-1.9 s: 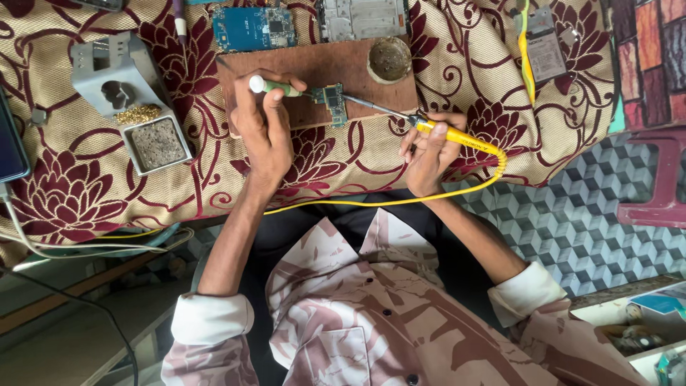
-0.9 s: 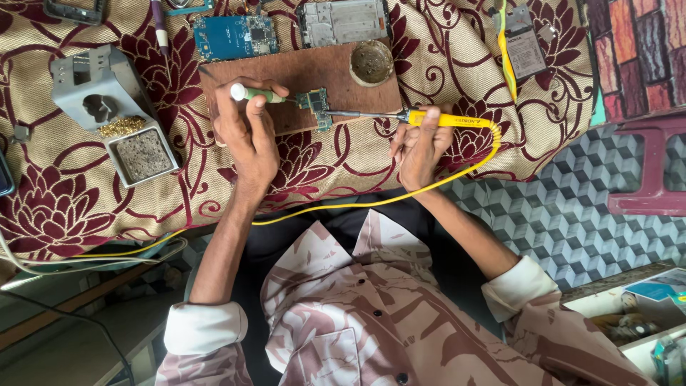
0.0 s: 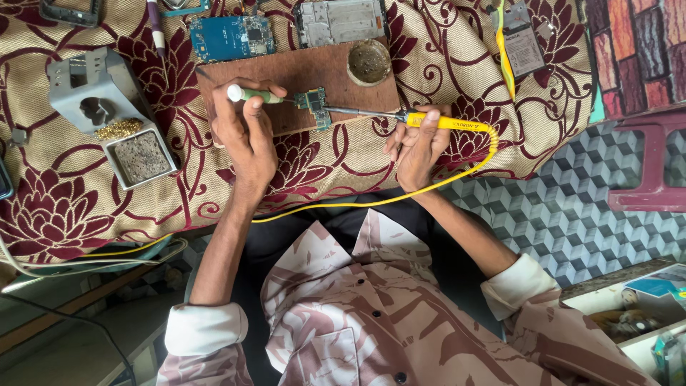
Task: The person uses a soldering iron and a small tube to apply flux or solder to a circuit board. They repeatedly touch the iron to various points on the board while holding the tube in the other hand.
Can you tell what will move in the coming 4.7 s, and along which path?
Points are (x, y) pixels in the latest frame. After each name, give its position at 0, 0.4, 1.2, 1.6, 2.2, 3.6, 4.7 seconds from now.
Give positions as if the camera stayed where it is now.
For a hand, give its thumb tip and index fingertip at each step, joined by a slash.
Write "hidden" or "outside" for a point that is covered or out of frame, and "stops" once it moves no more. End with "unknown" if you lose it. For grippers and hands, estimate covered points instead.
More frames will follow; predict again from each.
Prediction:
yellow soldering iron: (417, 119) (416, 119) (417, 120) (417, 122) (415, 117) (416, 111) (454, 86)
green screwdriver with white cap: (258, 95) (258, 97) (258, 102) (260, 102) (265, 101) (260, 94) (255, 82)
left hand: (252, 92)/(254, 86) (253, 93)/(255, 88) (254, 97)/(253, 92) (258, 99)/(256, 92) (253, 100)/(258, 92) (249, 90)/(253, 82) (244, 73)/(252, 66)
right hand: (438, 115)/(417, 113) (437, 115)/(417, 113) (439, 115)/(418, 113) (438, 115)/(418, 114) (432, 108)/(417, 112) (435, 107)/(417, 102) (461, 89)/(461, 77)

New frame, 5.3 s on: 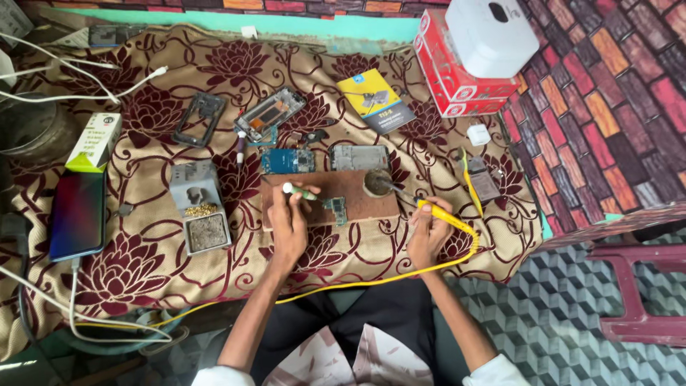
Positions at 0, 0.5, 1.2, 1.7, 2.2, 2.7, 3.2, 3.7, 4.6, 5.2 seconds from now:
yellow soldering iron: (424, 205) (408, 221) (408, 223) (404, 227) (412, 224) (403, 230) stops
green screwdriver with white cap: (303, 193) (305, 195) (297, 200) (297, 202) (297, 202) (293, 203) (301, 196) (292, 206) (299, 198) (298, 199)
left hand: (297, 187)/(302, 182) (299, 189)/(305, 185) (292, 196)/(295, 192) (292, 203)/(292, 187) (291, 202)/(295, 187) (289, 197)/(291, 190) (297, 191)/(298, 185) (288, 202)/(291, 197) (294, 193)/(296, 191) (292, 198)/(295, 193)
right hand: (426, 202)/(425, 199) (420, 214)/(410, 211) (412, 225)/(407, 214) (410, 229)/(404, 220) (421, 217)/(412, 216) (407, 225)/(403, 222) (410, 222)/(403, 222) (414, 220)/(406, 216) stops

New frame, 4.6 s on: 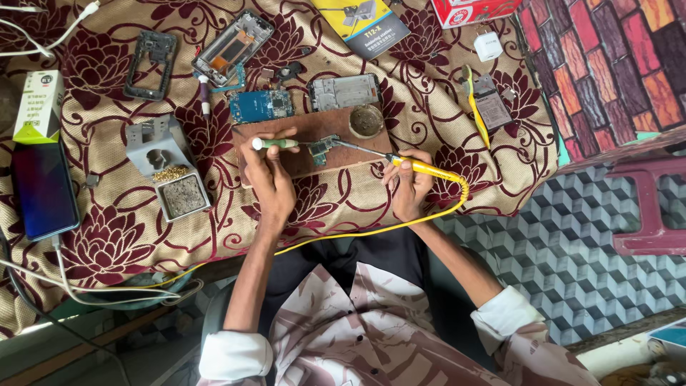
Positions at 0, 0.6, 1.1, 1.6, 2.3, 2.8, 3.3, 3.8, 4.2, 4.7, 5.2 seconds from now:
yellow soldering iron: (400, 162) (401, 162) (400, 164) (404, 162) (400, 167) (404, 165) (417, 160) (427, 147) (424, 146) (403, 156) (393, 163)
left hand: (271, 139)/(274, 135) (270, 144)/(274, 138) (268, 144)/(274, 140) (270, 147)/(270, 139) (265, 148)/(267, 144) (269, 149)/(271, 144) (265, 148)/(266, 146) (269, 149)/(270, 144) (266, 148)/(268, 143) (263, 145)/(266, 140) (266, 154)/(270, 143)
right hand: (406, 159)/(401, 151) (408, 160)/(401, 152) (406, 159)/(398, 154) (411, 158)/(404, 155) (409, 163)/(401, 159) (412, 163)/(403, 159) (426, 162)/(420, 154) (431, 144)/(428, 140) (426, 149)/(427, 141) (411, 154)/(401, 146) (401, 164)/(392, 155)

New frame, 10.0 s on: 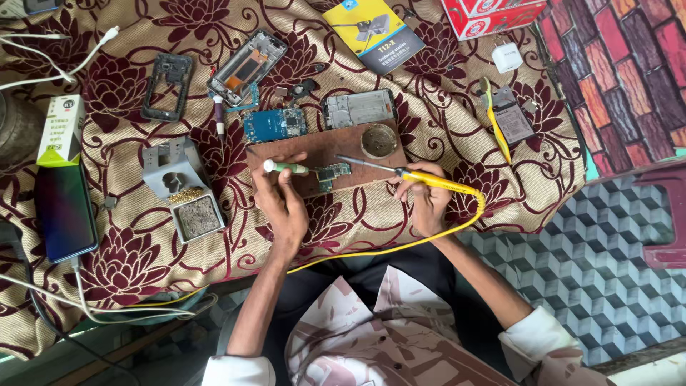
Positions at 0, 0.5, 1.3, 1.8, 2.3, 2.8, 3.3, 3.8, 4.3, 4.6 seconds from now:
yellow soldering iron: (411, 175) (445, 172) (443, 165) (410, 171) (412, 173) stops
right hand: (416, 181)/(412, 167) (451, 181)/(448, 163) (448, 169)/(445, 158) (420, 171)/(409, 160) (423, 173)/(412, 164) (419, 180)/(409, 169) (423, 181)/(413, 172) stops

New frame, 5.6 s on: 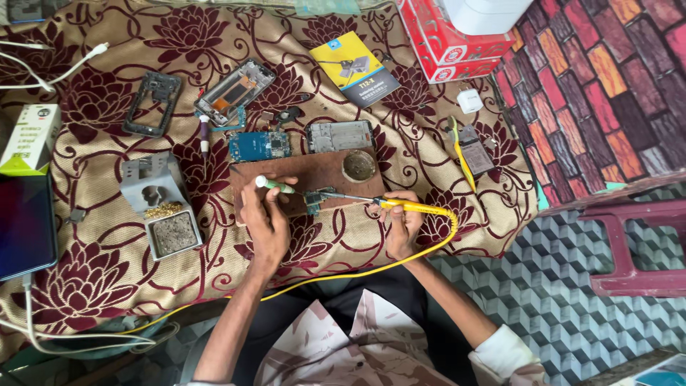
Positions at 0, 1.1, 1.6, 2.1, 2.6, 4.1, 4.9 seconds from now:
yellow soldering iron: (389, 204) (358, 155) (340, 162) (360, 167) (401, 184) (415, 177) (404, 196)
right hand: (396, 203)/(388, 195) (342, 156)/(357, 168) (332, 172)/(327, 158) (342, 163)/(357, 178) (404, 176)/(405, 189) (420, 174)/(415, 175) (421, 189)/(404, 187)

